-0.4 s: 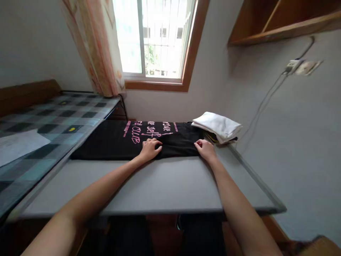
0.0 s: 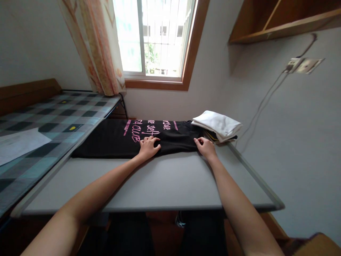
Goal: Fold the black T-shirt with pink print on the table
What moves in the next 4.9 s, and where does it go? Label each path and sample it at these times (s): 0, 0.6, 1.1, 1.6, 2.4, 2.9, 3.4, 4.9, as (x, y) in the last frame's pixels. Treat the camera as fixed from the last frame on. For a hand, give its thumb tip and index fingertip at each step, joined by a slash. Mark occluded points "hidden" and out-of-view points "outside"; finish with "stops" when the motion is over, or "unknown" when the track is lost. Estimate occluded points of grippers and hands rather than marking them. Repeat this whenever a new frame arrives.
left hand: (159, 145)/(160, 141) (157, 135)/(156, 133) (169, 135)/(167, 133) (168, 132)/(169, 127) (174, 157)/(177, 147) (159, 138)/(156, 140) (159, 138)/(161, 132) (170, 150)/(171, 143)
right hand: (195, 140)/(196, 142) (196, 142)/(195, 143) (197, 140)/(195, 141) (196, 142)/(196, 139) (176, 149)/(175, 142) (196, 140)/(196, 138) (196, 142)/(196, 141) (182, 146)/(185, 149)

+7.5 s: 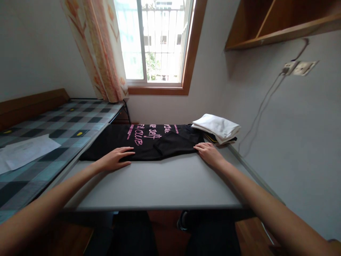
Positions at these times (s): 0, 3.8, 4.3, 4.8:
left hand: (130, 162)/(136, 154) (88, 143)/(84, 143) (87, 141)/(83, 139) (127, 149)/(128, 142)
right hand: (199, 152)/(193, 149) (197, 148)/(197, 149) (195, 146)/(197, 146) (178, 152)/(178, 145)

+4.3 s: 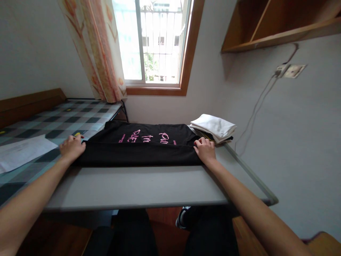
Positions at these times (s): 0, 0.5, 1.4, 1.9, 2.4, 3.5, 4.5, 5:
black T-shirt with pink print: (144, 145) (144, 145) (144, 151) (144, 151) (146, 153) (145, 153) (145, 159) (145, 157)
left hand: (86, 141)/(82, 138) (126, 148)/(128, 142) (124, 158)/(125, 149) (101, 132)/(101, 132) (108, 132)/(107, 126) (139, 134)/(139, 135) stops
right hand: (194, 145)/(196, 145) (177, 151)/(177, 145) (181, 161)/(180, 152) (182, 162)/(180, 153) (182, 162)/(180, 153) (176, 140)/(175, 138) (177, 124)/(176, 123) (175, 139)/(174, 143)

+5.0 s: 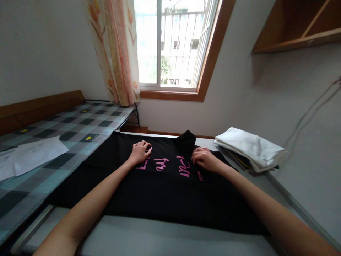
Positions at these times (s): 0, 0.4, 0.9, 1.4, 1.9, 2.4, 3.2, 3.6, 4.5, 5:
left hand: (151, 149)/(151, 147) (151, 150)/(151, 148) (172, 140)/(170, 137) (180, 142)/(180, 141) (182, 146)/(181, 141) (188, 147)/(187, 142) (181, 149)/(180, 147) (175, 150)/(179, 148) (178, 149)/(179, 147) (173, 149)/(179, 147)
right hand: (196, 159)/(195, 164) (199, 151)/(197, 152) (203, 153)/(202, 152) (206, 154)/(210, 142) (207, 157)/(206, 149) (208, 156)/(210, 151) (203, 174)/(206, 169) (202, 173)/(206, 174) (202, 177)/(203, 173) (202, 179)/(203, 177)

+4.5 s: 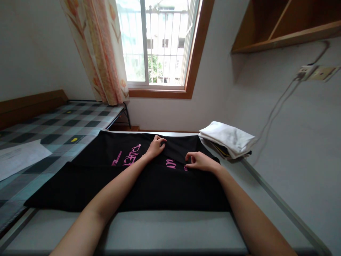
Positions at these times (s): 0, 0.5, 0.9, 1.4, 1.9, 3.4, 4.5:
left hand: (165, 144)/(166, 142) (161, 144)/(166, 142) (170, 150)/(172, 144) (164, 143)/(162, 142) (163, 149)/(165, 144) (139, 138)/(141, 133) (74, 143)/(80, 141)
right hand: (186, 167)/(187, 163) (186, 168)/(188, 167) (183, 155)/(182, 151) (191, 150)/(194, 147) (186, 169)/(187, 164) (183, 147)/(184, 141) (205, 144)/(202, 142)

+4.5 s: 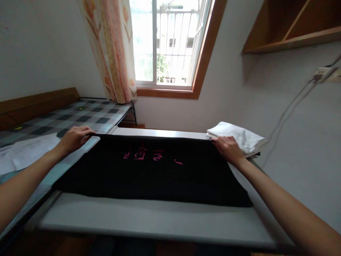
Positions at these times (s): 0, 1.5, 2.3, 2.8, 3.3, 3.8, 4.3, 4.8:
black T-shirt with pink print: (155, 166) (157, 174) (155, 173) (156, 173) (156, 172) (154, 162) (153, 153) (153, 153)
left hand: (91, 136)/(95, 135) (71, 179)/(81, 176) (146, 179)/(151, 178) (123, 163)/(125, 153) (98, 149)/(88, 150) (94, 138)/(87, 137) (153, 149)/(153, 142) (153, 156)/(154, 148)
right hand: (213, 143)/(210, 141) (228, 176)/(223, 172) (226, 164)/(227, 155) (192, 166)/(195, 155) (195, 177)/(195, 163) (187, 164)/(188, 154) (182, 150)/(184, 143) (189, 148)/(194, 144)

